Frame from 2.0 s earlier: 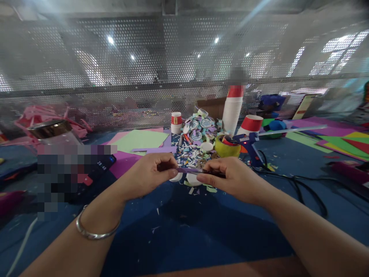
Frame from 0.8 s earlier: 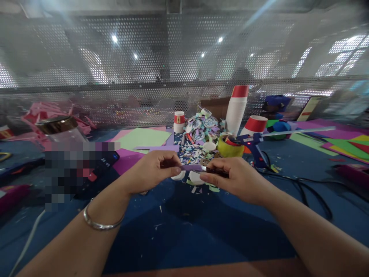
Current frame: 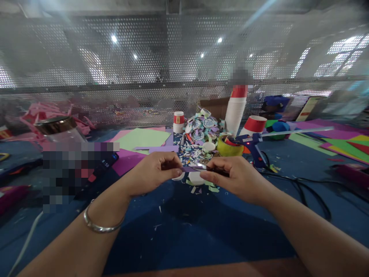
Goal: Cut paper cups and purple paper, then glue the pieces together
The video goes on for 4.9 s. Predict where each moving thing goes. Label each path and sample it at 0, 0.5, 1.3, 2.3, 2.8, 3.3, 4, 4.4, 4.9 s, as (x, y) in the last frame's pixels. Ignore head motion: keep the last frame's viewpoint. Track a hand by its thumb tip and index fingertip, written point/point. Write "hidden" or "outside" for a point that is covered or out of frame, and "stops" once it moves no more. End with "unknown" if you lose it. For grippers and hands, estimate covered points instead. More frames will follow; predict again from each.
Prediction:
purple paper strip: (190, 168) (191, 169) (196, 162) (191, 172) (191, 161) (192, 164) (193, 165) (194, 167) (196, 170)
left hand: (184, 172)/(182, 174) (184, 172)/(183, 174) (186, 164)/(192, 167) (195, 178)/(195, 172) (184, 162)/(182, 166) (185, 163)/(184, 166) (186, 164)/(184, 169) (188, 167)/(186, 172) (194, 170)/(193, 174)
right hand: (199, 173)/(212, 182) (201, 172)/(216, 183) (204, 162)/(214, 174) (201, 172)/(208, 176) (204, 160)/(206, 174) (202, 166)/(208, 180) (201, 165)/(211, 182) (203, 159)/(207, 173) (199, 166)/(207, 172)

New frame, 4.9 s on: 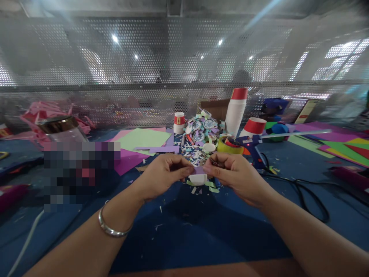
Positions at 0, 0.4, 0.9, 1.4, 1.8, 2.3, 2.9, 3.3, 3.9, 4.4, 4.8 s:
purple paper strip: (198, 170) (189, 184) (188, 199) (183, 161) (191, 168) (194, 170) (176, 166) (175, 191) (181, 213) (179, 213) (174, 206)
left hand: (196, 170)/(195, 174) (196, 182)/(196, 185) (199, 191)/(206, 186) (188, 166)/(191, 146) (192, 174)/(200, 153) (197, 175)/(204, 156) (182, 171)/(189, 155) (178, 197)/(194, 192) (186, 201)/(181, 199) (185, 201)/(185, 200) (180, 191)/(183, 187)
right hand: (201, 167)/(208, 172) (199, 175)/(207, 178) (200, 175)/(206, 179) (202, 161)/(203, 175) (198, 170)/(210, 185) (199, 170)/(211, 186) (198, 176)/(217, 187) (202, 201)/(215, 200) (204, 199)/(215, 198) (205, 199)/(216, 198) (207, 197)/(212, 195)

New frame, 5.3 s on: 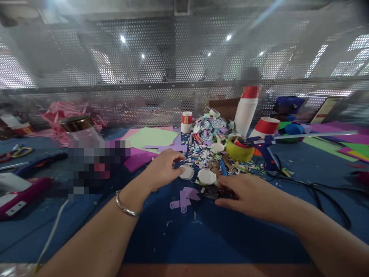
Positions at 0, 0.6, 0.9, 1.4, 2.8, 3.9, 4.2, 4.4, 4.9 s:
white paper cup bottom: (186, 172) (183, 174) (178, 157) (183, 165) (190, 168) stops
small brown cardboard piece: hidden hidden hidden hidden hidden (208, 173) (209, 177) (209, 177) (213, 197)
left hand: (184, 168)/(184, 160) (179, 168)/(181, 169) (173, 152)/(173, 152) (182, 159)/(182, 160) (194, 161)/(195, 159) (212, 170)/(210, 176) (220, 169)/(213, 176) (225, 171)/(214, 179) (232, 190)/(218, 194)
right hand: (219, 199)/(225, 195) (220, 183)/(225, 187) (215, 178)/(216, 182) (217, 169)/(218, 171) (218, 166)/(218, 165) (213, 169)/(214, 172) (216, 172)/(220, 174) (219, 177)/(223, 178) (223, 184)/(226, 188)

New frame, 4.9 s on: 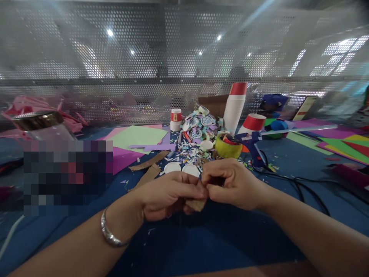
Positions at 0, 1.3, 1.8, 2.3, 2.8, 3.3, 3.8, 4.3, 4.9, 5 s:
small brown cardboard piece: (197, 202) (192, 166) (195, 167) (186, 159) (190, 163) (196, 170) (191, 168) (193, 163) (197, 178) (196, 178)
left hand: (217, 194)/(203, 198) (201, 170)/(195, 172) (203, 166)/(196, 172) (192, 160)/(189, 163) (200, 162)/(193, 168) (202, 169)/(198, 175) (198, 170)/(200, 169) (190, 166)/(202, 158) (203, 176)/(195, 174) (202, 176)/(194, 172)
right hand: (209, 186)/(212, 190) (201, 171)/(205, 176) (203, 171)/(207, 176) (206, 162)/(209, 166) (201, 164)/(200, 169) (203, 174)/(204, 178) (208, 160)/(212, 165) (198, 165)/(205, 173) (202, 175)/(205, 178) (201, 176)/(203, 178)

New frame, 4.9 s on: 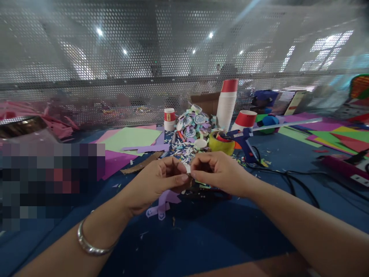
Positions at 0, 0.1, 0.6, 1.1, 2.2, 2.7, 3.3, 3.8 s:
small brown cardboard piece: (189, 179) (188, 179) (190, 173) (188, 170) (176, 168) (184, 170) (170, 164) (167, 165)
left hand: (194, 176)/(187, 175) (193, 176)/(185, 173) (185, 176)/(181, 185) (190, 168)/(172, 170) (182, 162)/(165, 162) (187, 173)/(180, 163) (173, 157)/(173, 154) (175, 157)/(170, 158)
right hand: (194, 176)/(197, 178) (193, 177)/(195, 179) (194, 173)/(198, 174) (193, 169)/(196, 170) (199, 160)/(205, 165) (190, 165)/(193, 169) (201, 156)/(203, 159) (231, 138)/(234, 142)

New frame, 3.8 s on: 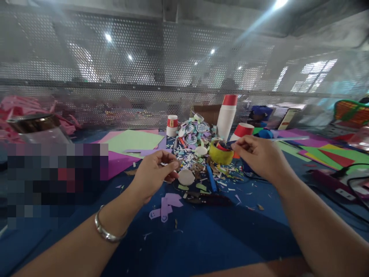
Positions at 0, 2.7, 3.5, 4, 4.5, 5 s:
small brown cardboard piece: (172, 168) (177, 164) stops
blue hot glue gun: (238, 144) (218, 161) (219, 161) (227, 151) (242, 143) (244, 142)
left hand: (181, 161)/(175, 161) (182, 171)/(182, 160) (181, 171)/(181, 161) (185, 168)/(183, 158) stops
right hand: (232, 147)/(234, 151) (212, 170)/(214, 174) (213, 169)/(209, 171) (219, 161)/(225, 167) (236, 149)/(252, 157) (238, 147)/(253, 153)

